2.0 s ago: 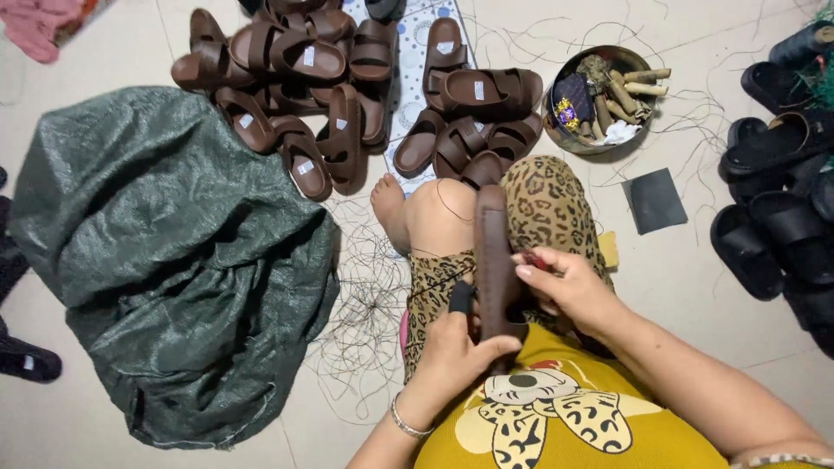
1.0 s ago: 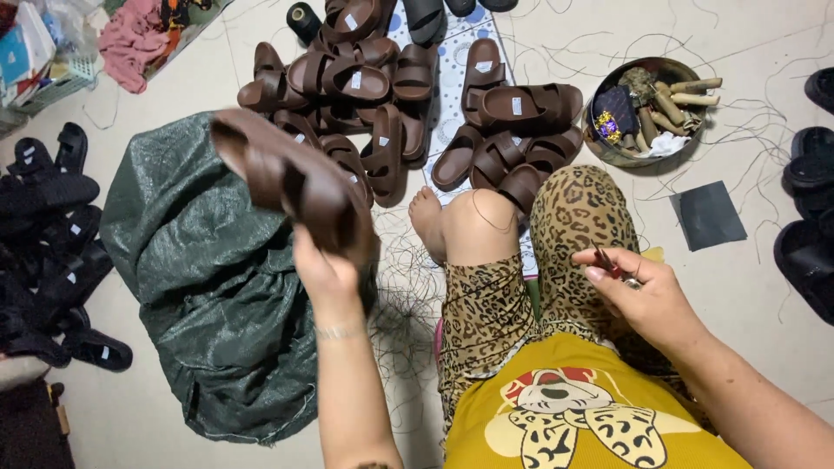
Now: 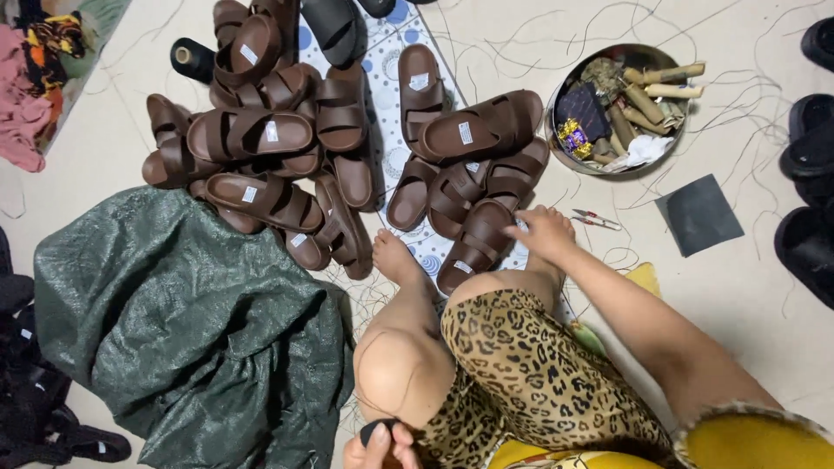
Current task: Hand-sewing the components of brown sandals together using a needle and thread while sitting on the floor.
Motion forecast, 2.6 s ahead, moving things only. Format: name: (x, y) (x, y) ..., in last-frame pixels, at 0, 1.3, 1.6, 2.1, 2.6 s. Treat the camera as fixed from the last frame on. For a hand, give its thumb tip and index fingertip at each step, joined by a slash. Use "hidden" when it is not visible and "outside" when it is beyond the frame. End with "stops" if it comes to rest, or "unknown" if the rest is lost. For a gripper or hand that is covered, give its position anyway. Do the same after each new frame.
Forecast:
brown two-strap sandal: (477, 246) (413, 379) (479, 360) (510, 420) (519, 433)
left hand: (379, 430)/(404, 439) (502, 398)/(499, 379) (483, 388)/(455, 372) (495, 409)/(475, 376) (468, 401)/(451, 379)
right hand: (512, 232)/(518, 215) (524, 418)/(500, 381) (520, 388)/(506, 327) (527, 390)/(508, 358) (578, 369)/(590, 325)

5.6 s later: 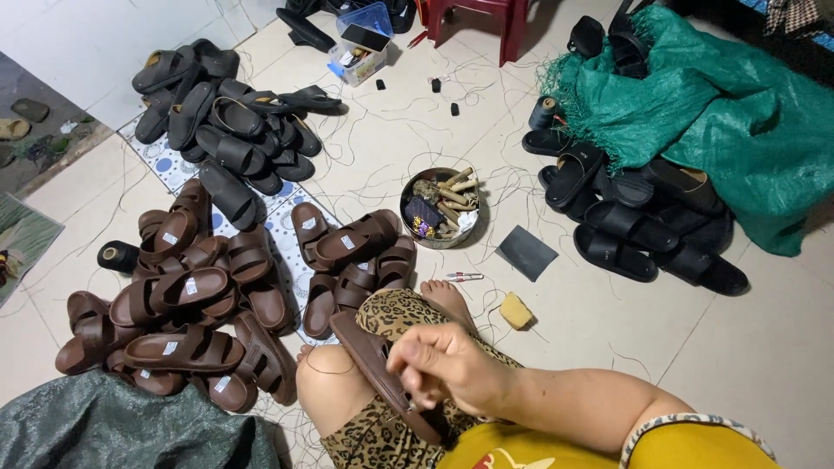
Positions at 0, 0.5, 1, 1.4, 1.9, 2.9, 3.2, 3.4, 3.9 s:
brown two-strap sandal: (378, 369) (378, 369) (378, 369) (368, 387) (371, 395) (389, 382) (386, 397) (380, 395) (372, 392)
wooden-handled sewing awl: hidden (445, 380) (439, 397) (416, 429) (467, 413) (458, 404) (459, 417) stops
right hand: (405, 349)/(397, 368) (377, 426)/(375, 445) outside (416, 428)/(401, 409) (481, 418)/(471, 408) (471, 414)/(440, 405) (468, 429)/(434, 427) (474, 422)/(439, 424) (492, 435)/(440, 419)

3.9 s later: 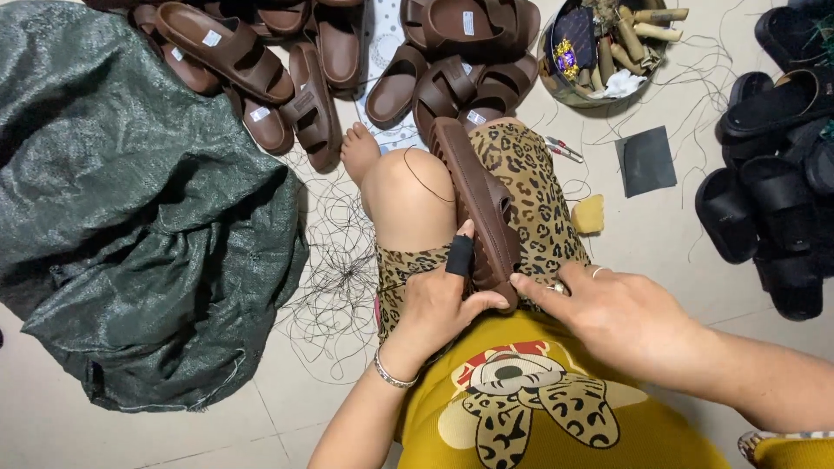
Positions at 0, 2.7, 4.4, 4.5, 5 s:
brown two-strap sandal: (480, 211) (506, 190) (506, 190) (506, 190) (480, 191)
wooden-handled sewing awl: (553, 287) hidden outside outside (552, 260)
dark sewing thread: hidden hidden (799, 207) (780, 210) (462, 258)
right hand: (573, 318)/(527, 274) (494, 283)/(494, 265) unknown

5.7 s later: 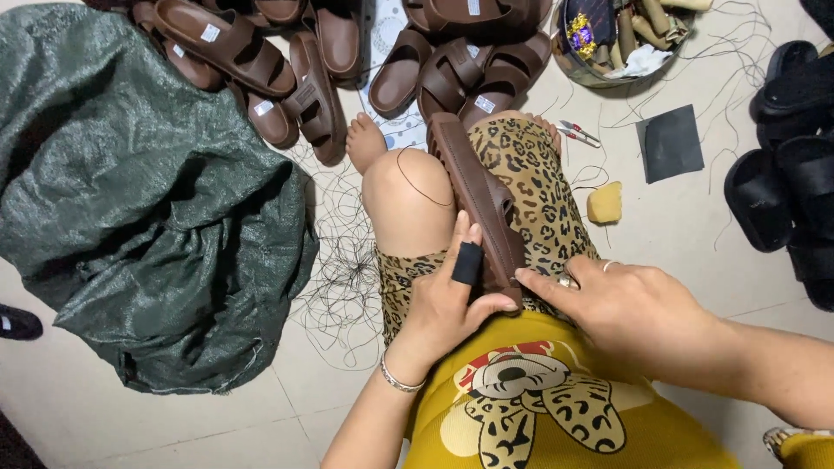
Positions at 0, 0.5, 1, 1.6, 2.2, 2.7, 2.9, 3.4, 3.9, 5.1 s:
wooden-handled sewing awl: (560, 280) (520, 284) (573, 281) (609, 284) (568, 283) (593, 347) (594, 342) (554, 290) hidden (664, 185)
dark sewing thread: hidden hidden hidden (450, 261) (449, 271) (448, 271) (550, 306) (439, 265) hidden hidden
left hand: (520, 305)/(480, 220) (508, 301)/(477, 247) (487, 297)/(486, 286) (431, 286)/(423, 261) (427, 291)/(423, 268) (416, 288)/(413, 267) (413, 286)/(412, 265) (393, 276)/(396, 257) (340, 283)/(335, 265) (337, 275)/(329, 260)
right hand: (571, 295)/(525, 273) (521, 284)/(510, 267) (643, 298)/(565, 266) (582, 325)/(578, 298) (562, 296)/(556, 282) (583, 368)/(598, 368) (596, 373)/(598, 368) (548, 283)/(547, 285) outside (653, 193)/(643, 145)

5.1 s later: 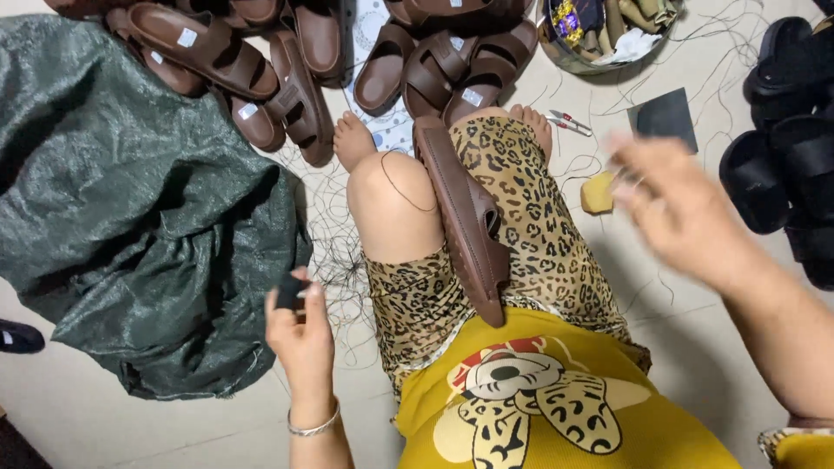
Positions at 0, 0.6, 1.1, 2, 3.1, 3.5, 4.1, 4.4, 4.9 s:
brown two-strap sandal: (464, 219) (461, 216) (458, 201) (472, 225) (470, 215) (470, 215) (470, 215) (470, 215) (468, 223)
wooden-handled sewing awl: (635, 182) (541, 275) (495, 275) (553, 268) hidden hidden (531, 277) (570, 227) (548, 272)
dark sewing thread: hidden hidden hidden (466, 284) hidden hidden (403, 272) hidden hidden
left hand: (315, 290)/(307, 275) (489, 311)/(455, 236) (493, 296)/(457, 232) (465, 299)/(460, 279) unknown
right hand: (624, 191)/(611, 142) (568, 310)/(506, 273) (490, 278)/(497, 269) (572, 294)/(522, 270) (603, 80)/(609, 95) (499, 225)/(482, 178) (519, 246)/(525, 279) (570, 253)/(531, 209) (561, 295)/(511, 281)

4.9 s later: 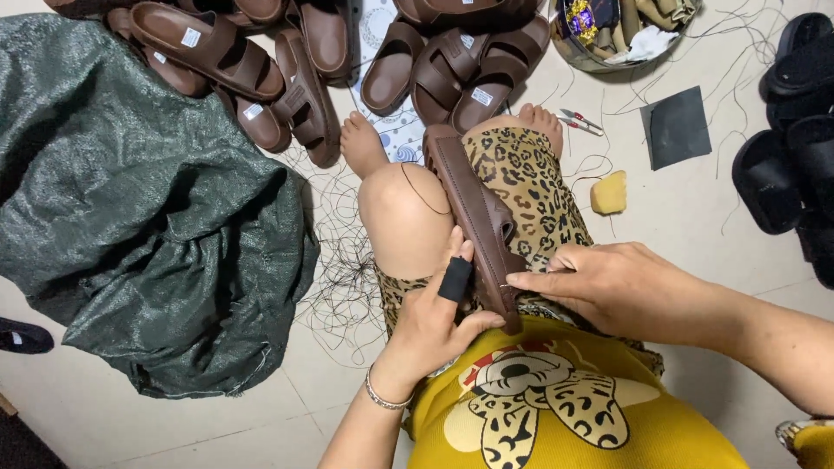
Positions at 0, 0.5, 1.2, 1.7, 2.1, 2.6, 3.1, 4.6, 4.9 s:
brown two-strap sandal: (474, 224) (461, 206) (474, 228) stops
wooden-handled sewing awl: (553, 274) (505, 279) (604, 268) (553, 279) (798, 104) (552, 283) (562, 272) (560, 251) (590, 228)
dark sewing thread: hidden hidden (544, 276) (439, 273) (363, 262) (439, 274) (465, 278) (430, 264) (410, 261)
left hand: (501, 320)/(468, 241) (506, 303)/(470, 237) (447, 293)/(447, 265) (432, 292)/(425, 265) (331, 272)/(317, 253) (431, 293)/(424, 277) (468, 303)/(466, 286) (403, 288)/(395, 267) (362, 280)/(359, 263)
right hand: (565, 297)/(516, 282) (503, 282)/(501, 273) (654, 288)/(591, 259) (557, 296)/(539, 272) (764, 95)/(766, 89) (521, 299)/(528, 304) (532, 289)/(535, 296) (557, 262)/(540, 235) (563, 212)/(561, 208)

